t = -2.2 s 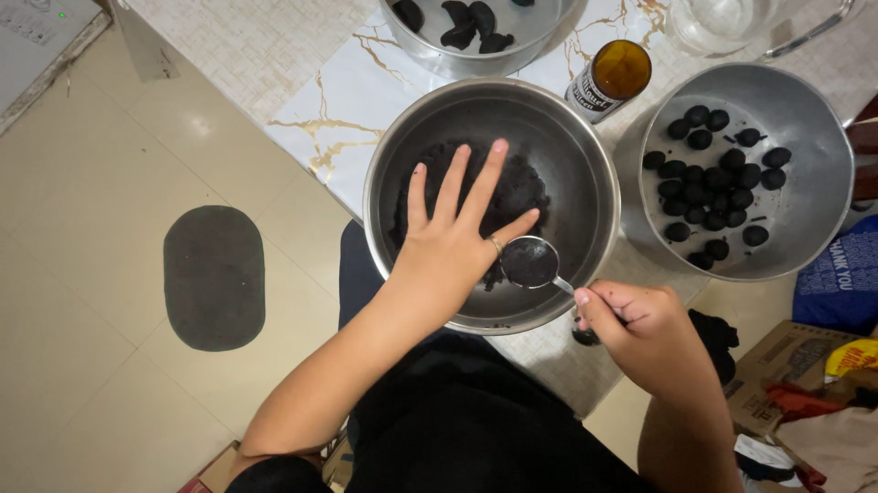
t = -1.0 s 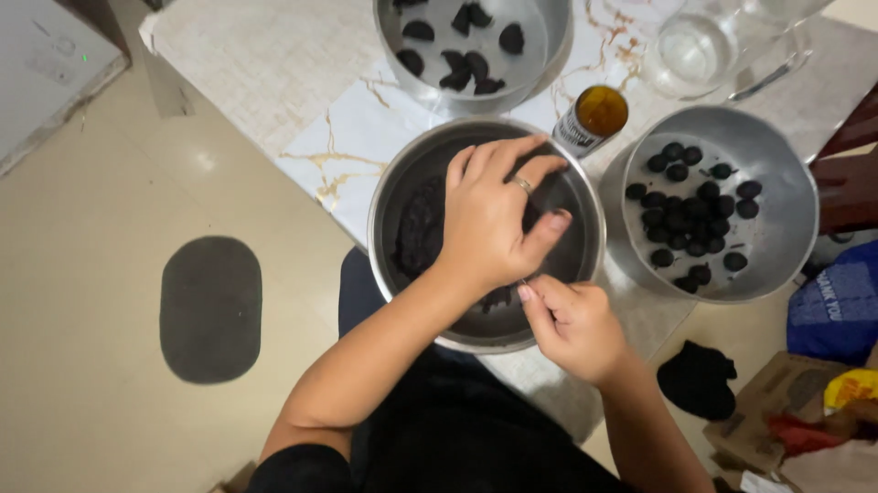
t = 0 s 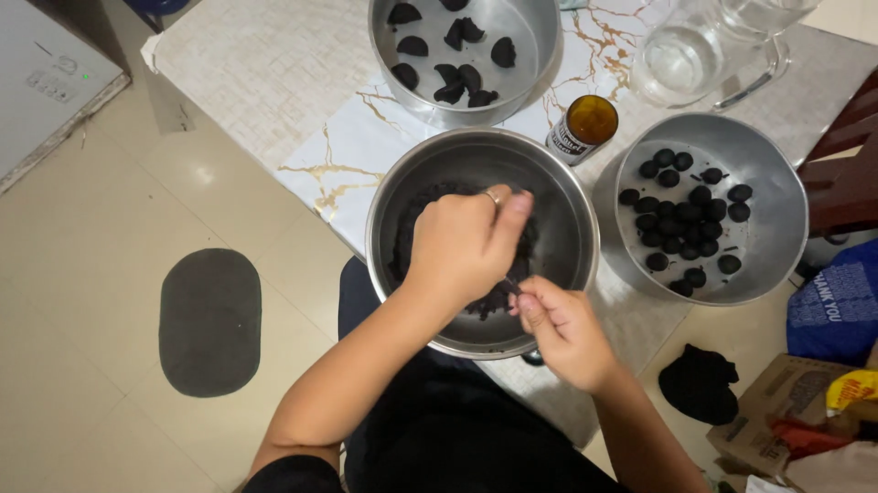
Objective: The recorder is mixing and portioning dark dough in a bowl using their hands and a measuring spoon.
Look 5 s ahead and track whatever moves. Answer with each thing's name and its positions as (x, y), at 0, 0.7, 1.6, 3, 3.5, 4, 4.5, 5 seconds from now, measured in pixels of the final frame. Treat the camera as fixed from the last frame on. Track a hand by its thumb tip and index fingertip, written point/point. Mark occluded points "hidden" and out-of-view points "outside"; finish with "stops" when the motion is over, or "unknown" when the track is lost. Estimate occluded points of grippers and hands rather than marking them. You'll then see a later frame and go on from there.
metal measuring spoon set: (512, 286) (493, 263) (495, 281) (504, 300) (500, 297) (545, 266) (547, 258) (508, 308)
half-moon piece of dark dough: hidden hidden hidden hidden hidden (535, 250) (537, 240) (518, 254)
left hand: (519, 190)/(519, 220) (454, 142)/(516, 198) (506, 210)/(517, 195) (548, 234)/(536, 179) (530, 200)/(513, 168) (489, 184)/(475, 194) (494, 233)/(496, 208) (544, 226)/(546, 187)
right hand: (521, 298)/(515, 307) (516, 286)/(513, 304) (500, 298)/(516, 307) (505, 308)/(508, 312) (503, 317)/(517, 331) (560, 298)/(552, 322) (563, 290)/(554, 314) (499, 324)/(514, 327)

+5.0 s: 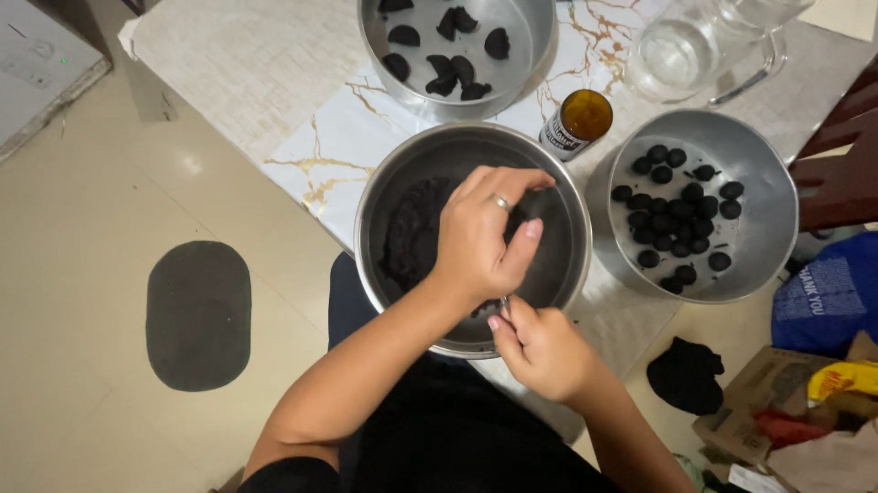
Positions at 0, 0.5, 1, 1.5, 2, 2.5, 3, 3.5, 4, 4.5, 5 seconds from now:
metal measuring spoon set: (505, 307) (503, 281) (559, 266) (555, 255) (502, 310) (508, 280) (542, 262) (531, 266) (518, 268) (500, 314) (513, 287)
half-moon piece of dark dough: (515, 252) (494, 268) (552, 250) (549, 237) (523, 250) (498, 262) (532, 238) (518, 236) (519, 246) (510, 257) (502, 268)
left hand: (543, 225)/(545, 185) (505, 188)/(509, 154) (501, 207)/(480, 204) (477, 274)/(494, 240) (538, 216)/(524, 146) (503, 167)/(495, 105) (558, 253)/(547, 204) (548, 247)/(562, 247) (527, 209)/(544, 238) (524, 220)/(532, 184) (467, 134)/(454, 158)
right hand: (495, 323)/(510, 326) (504, 318)/(510, 330) (569, 307)/(572, 332) (565, 294)/(571, 319) (482, 333)/(509, 337) (506, 327)/(521, 337) (526, 325)/(556, 327) (519, 326)/(549, 329) (505, 326)/(535, 332) (490, 348)/(501, 348) (513, 350)/(539, 354)

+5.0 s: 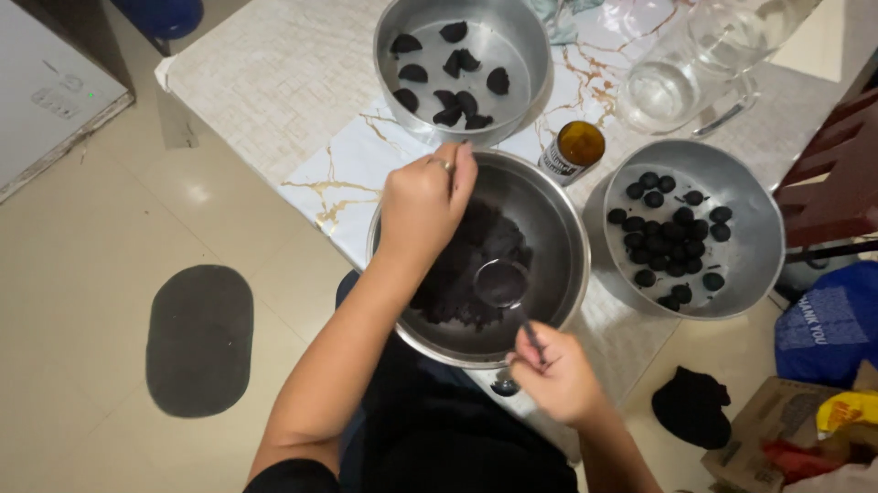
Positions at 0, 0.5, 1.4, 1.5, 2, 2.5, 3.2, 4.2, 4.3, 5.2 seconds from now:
metal measuring spoon set: (512, 300) (543, 270) (500, 279) (499, 280) (483, 275) (504, 266) (561, 258) (520, 273) (521, 274) (557, 262)
half-moon piece of dark dough: (501, 282) (534, 252) (498, 255) (494, 255) (472, 257) (495, 248) (554, 239) (511, 253) (512, 252) hidden
left hand: (470, 155)/(458, 176) (491, 274)/(481, 216) (472, 278)/(495, 265) (471, 272)/(498, 256) (470, 291)/(471, 239) (493, 317)/(516, 274) (441, 311)/(454, 237) (526, 267)/(544, 283) (527, 266)/(541, 288) (467, 199)/(461, 207)
right hand: (511, 362)/(537, 364) (534, 336)/(561, 333) (499, 312)/(518, 318) (498, 314)/(518, 318) (488, 317)/(504, 320) (501, 314)/(509, 306) (551, 314)/(571, 325) (540, 316)/(534, 345) (533, 312)/(529, 342) (567, 299)/(567, 325)

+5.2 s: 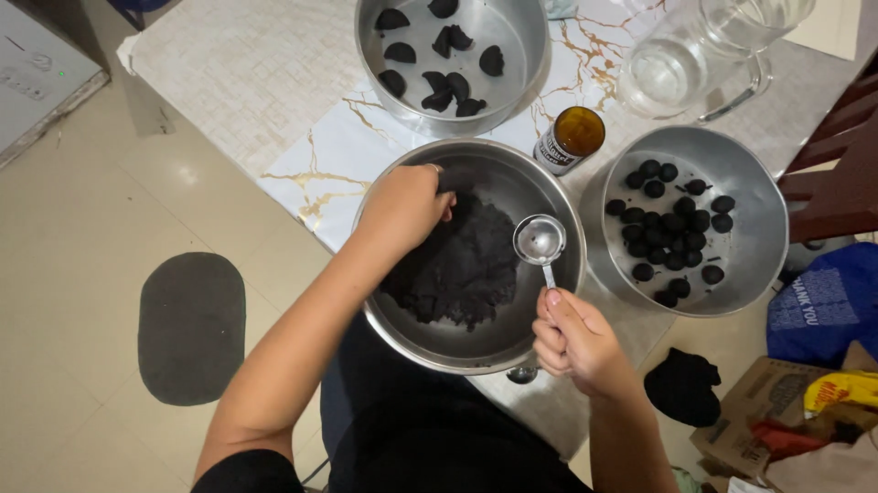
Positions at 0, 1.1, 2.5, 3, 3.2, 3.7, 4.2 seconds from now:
metal measuring spoon set: (545, 256) (526, 259) (557, 245) (569, 240) (561, 241) (585, 237) (566, 242)
half-moon piece of dark dough: hidden (512, 229) (513, 297) (516, 292) (512, 285) (471, 177) hidden
left hand: (449, 190)/(443, 198) (523, 241)/(526, 255) (491, 283)/(505, 260) (494, 331)/(526, 291) (490, 313)/(515, 289) (456, 176)/(465, 169) (482, 53)/(463, 75)
right hand: (555, 295)/(555, 322) (531, 300)/(529, 329) (520, 311)/(532, 298) (515, 303)/(536, 308) (516, 297)/(540, 304) (577, 278)/(562, 290) (569, 280)/(550, 294)

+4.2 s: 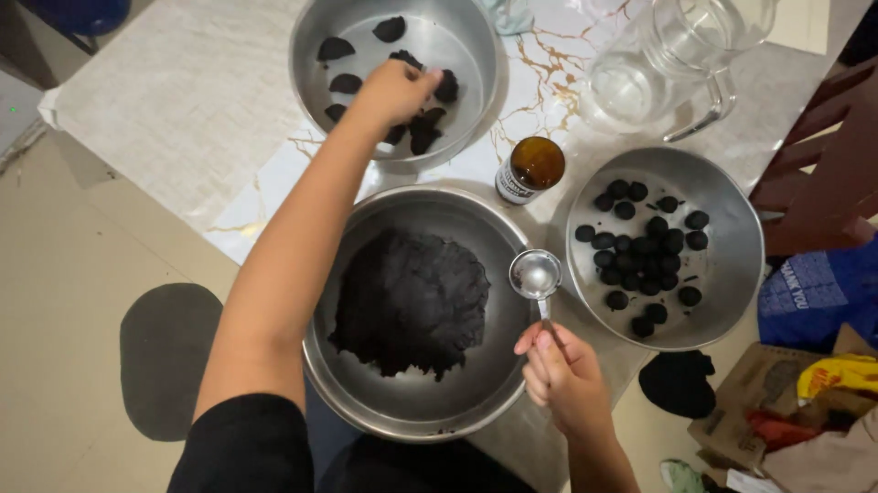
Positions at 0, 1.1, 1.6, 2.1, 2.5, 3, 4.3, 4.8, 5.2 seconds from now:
metal measuring spoon set: (539, 292) (536, 284) (474, 325) (407, 305) (363, 337) (465, 369) (446, 361) (451, 331) (459, 323)
left hand: (440, 77)/(422, 100) (449, 101)/(446, 100) (350, 195)/(354, 169) (235, 355)/(247, 319) (218, 377)/(240, 320) (316, 321)/(383, 289) (481, 304)/(466, 259) (375, 225)/(372, 222) (415, 295)/(421, 251)
right hand: (543, 334)/(524, 350) (556, 322)/(538, 335) (505, 361)/(485, 357) (434, 315)/(427, 307) (393, 363)/(393, 360) (517, 384)/(502, 407) (446, 377)/(460, 390) (472, 375)/(480, 400) (481, 361)/(488, 386)

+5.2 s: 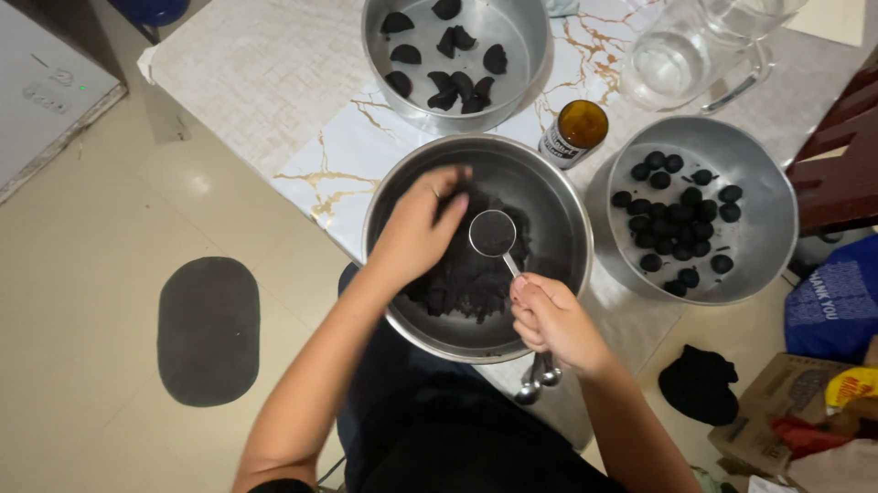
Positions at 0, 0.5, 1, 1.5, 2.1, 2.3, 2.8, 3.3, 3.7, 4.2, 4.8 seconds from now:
metal measuring spoon set: (502, 249) (500, 289) (480, 266) (504, 270) (510, 245) (513, 237) (505, 240) (499, 260) (506, 281) (509, 243) (516, 249)
left hand: (468, 215)/(475, 178) (525, 216)/(519, 212) (423, 149)/(509, 145) (490, 273)/(513, 199) (468, 310)/(474, 222) (467, 304)/(452, 245) (484, 320)/(445, 281) (473, 171)/(521, 193) (558, 246)/(509, 236) (441, 118)/(497, 157) (526, 266)/(504, 193)
right hand: (520, 284)/(526, 305) (500, 305)/(511, 321) (500, 296)/(513, 319) (534, 295)/(554, 317) (539, 268)/(560, 290) (542, 261)/(560, 283) (535, 260)/(556, 284) (525, 276)/(547, 300) (506, 292)/(522, 321) (525, 280)/(537, 303) (530, 269)/(531, 293)

